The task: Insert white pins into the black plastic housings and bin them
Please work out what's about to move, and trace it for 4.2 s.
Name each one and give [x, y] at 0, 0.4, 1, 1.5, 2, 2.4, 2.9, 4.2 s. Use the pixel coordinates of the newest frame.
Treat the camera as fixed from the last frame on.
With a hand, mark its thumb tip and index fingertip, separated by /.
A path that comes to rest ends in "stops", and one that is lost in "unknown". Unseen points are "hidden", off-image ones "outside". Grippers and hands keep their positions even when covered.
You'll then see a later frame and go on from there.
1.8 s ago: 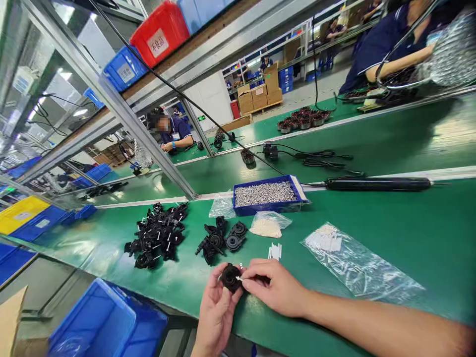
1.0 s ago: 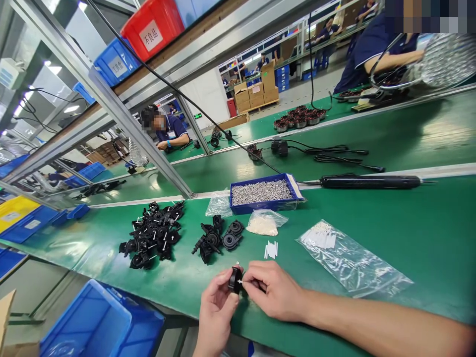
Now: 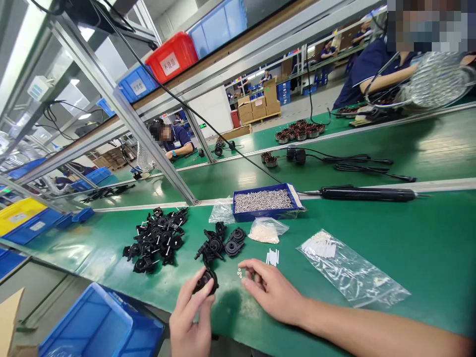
black plastic housing: [206, 283] [216, 288] [158, 257] hidden hidden hidden hidden hidden
white plastic pin: hidden hidden hidden hidden [258, 263] [258, 263] [251, 280] [232, 279]
left hand: [214, 296]/[218, 279] [215, 303]/[220, 291] [177, 249]/[147, 248] [174, 247]/[159, 239] [233, 272]/[244, 268] [233, 271]/[239, 276] [232, 276]/[233, 283] [238, 288]/[236, 288]
right hand: [244, 282]/[238, 269] [245, 287]/[240, 285] unknown

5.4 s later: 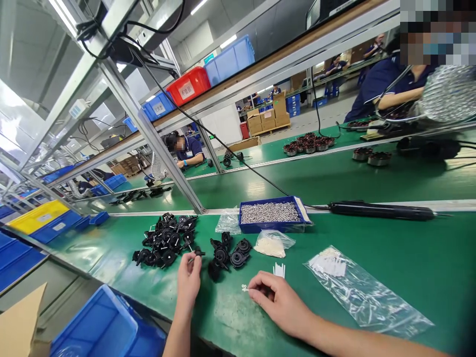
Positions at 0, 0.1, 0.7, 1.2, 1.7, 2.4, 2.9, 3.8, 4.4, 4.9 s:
black plastic housing: [195, 257] [195, 262] [238, 298] [237, 295] [237, 296] [242, 301] [225, 299] hidden hidden hidden
white plastic pin: [246, 290] [245, 288] [239, 288] [238, 283] [239, 285] hidden hidden hidden hidden hidden
left hand: [200, 258]/[199, 262] [200, 267]/[197, 272] [248, 307]/[234, 284] [231, 303]/[230, 285] [235, 308]/[229, 287] [243, 320]/[240, 307] [227, 319]/[229, 306] [195, 275]/[192, 264] [240, 285]/[246, 292] [236, 288]/[238, 294]
right hand: [250, 291]/[250, 295] [250, 289]/[250, 294] [249, 298]/[249, 305] [248, 296]/[250, 304] [248, 296]/[249, 304] [251, 307]/[258, 316] [245, 320]/[238, 292] unknown

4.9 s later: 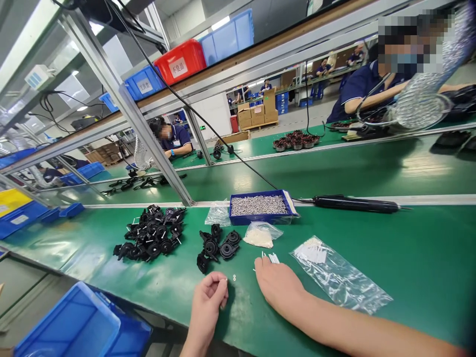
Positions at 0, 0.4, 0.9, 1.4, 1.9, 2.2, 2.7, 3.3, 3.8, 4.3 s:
black plastic housing: [204, 262] [204, 262] [204, 262] [204, 262] [204, 262] [204, 262] [204, 263] [222, 279] [222, 280] [226, 281]
white plastic pin: [254, 270] [255, 277] [230, 283] [229, 284] [229, 286] [231, 286] [234, 282] [232, 281] [231, 280] [232, 286]
left hand: [226, 278]/[227, 284] [222, 279]/[224, 283] [224, 279]/[226, 285] [222, 278]/[225, 284] [226, 281]/[226, 284] [228, 284]/[228, 287] [207, 271]/[204, 260] [218, 278]/[216, 271] [221, 290]/[216, 274] [227, 296]/[223, 280]
right hand: [272, 277]/[262, 275] [268, 275]/[261, 277] [236, 288]/[234, 282] [233, 289]/[229, 288] [234, 288]/[231, 279] [237, 287]/[232, 281] [235, 285]/[232, 288] [235, 285]/[231, 288] [235, 284]/[232, 288] [237, 287]/[237, 294]

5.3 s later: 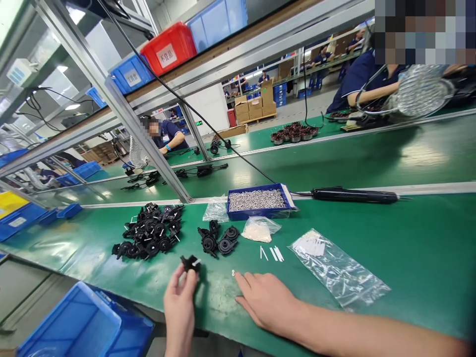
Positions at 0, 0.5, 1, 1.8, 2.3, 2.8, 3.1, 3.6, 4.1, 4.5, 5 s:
black plastic housing: [190, 265] [189, 235] stops
black plastic housing: hidden hidden hidden [208, 243] [208, 243] [208, 243] [208, 243] [208, 243] [208, 242] [216, 270] [223, 279]
white plastic pin: [261, 253] [261, 253] [250, 260] [229, 272] [228, 270] [227, 272] [226, 274] [229, 276] [230, 273] [231, 269] [229, 277]
small white washer: [233, 273] [233, 273] [232, 274] [227, 273] [224, 272] [225, 272] [223, 274] [228, 278] [229, 273] [230, 269] [228, 279]
left hand: [195, 269]/[187, 262] [224, 273]/[232, 269] [225, 273]/[230, 280] [219, 272]/[220, 274] [223, 271]/[225, 275] [225, 273]/[226, 276] [224, 273]/[225, 276] [226, 278]/[228, 278] [213, 254]/[216, 236] [200, 270]/[209, 255] [214, 276]/[222, 263]
right hand: [240, 299]/[236, 272] [273, 273]/[258, 252] [273, 266]/[265, 265] [240, 274]/[239, 277] [233, 273]/[228, 273] [235, 276]/[228, 281] [235, 281]/[230, 290] [234, 278]/[228, 281] [234, 274]/[230, 276] [236, 271]/[232, 274] [236, 280]/[232, 284]

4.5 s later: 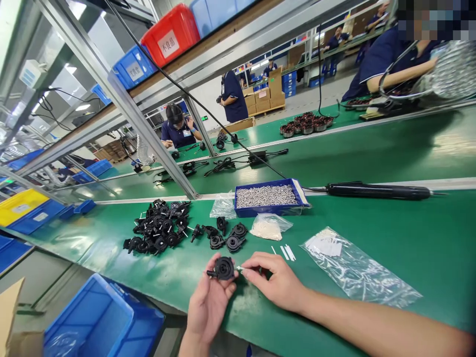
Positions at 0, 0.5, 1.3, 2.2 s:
black plastic housing: [223, 269] [231, 278] [235, 283] [128, 249]
left hand: [207, 268]/[216, 253] [221, 275]/[229, 261] [240, 289]/[236, 269] [164, 266]/[144, 250]
right hand: [244, 271]/[240, 274] [244, 279]/[241, 284] [246, 288]/[246, 296] [227, 299]/[208, 273]

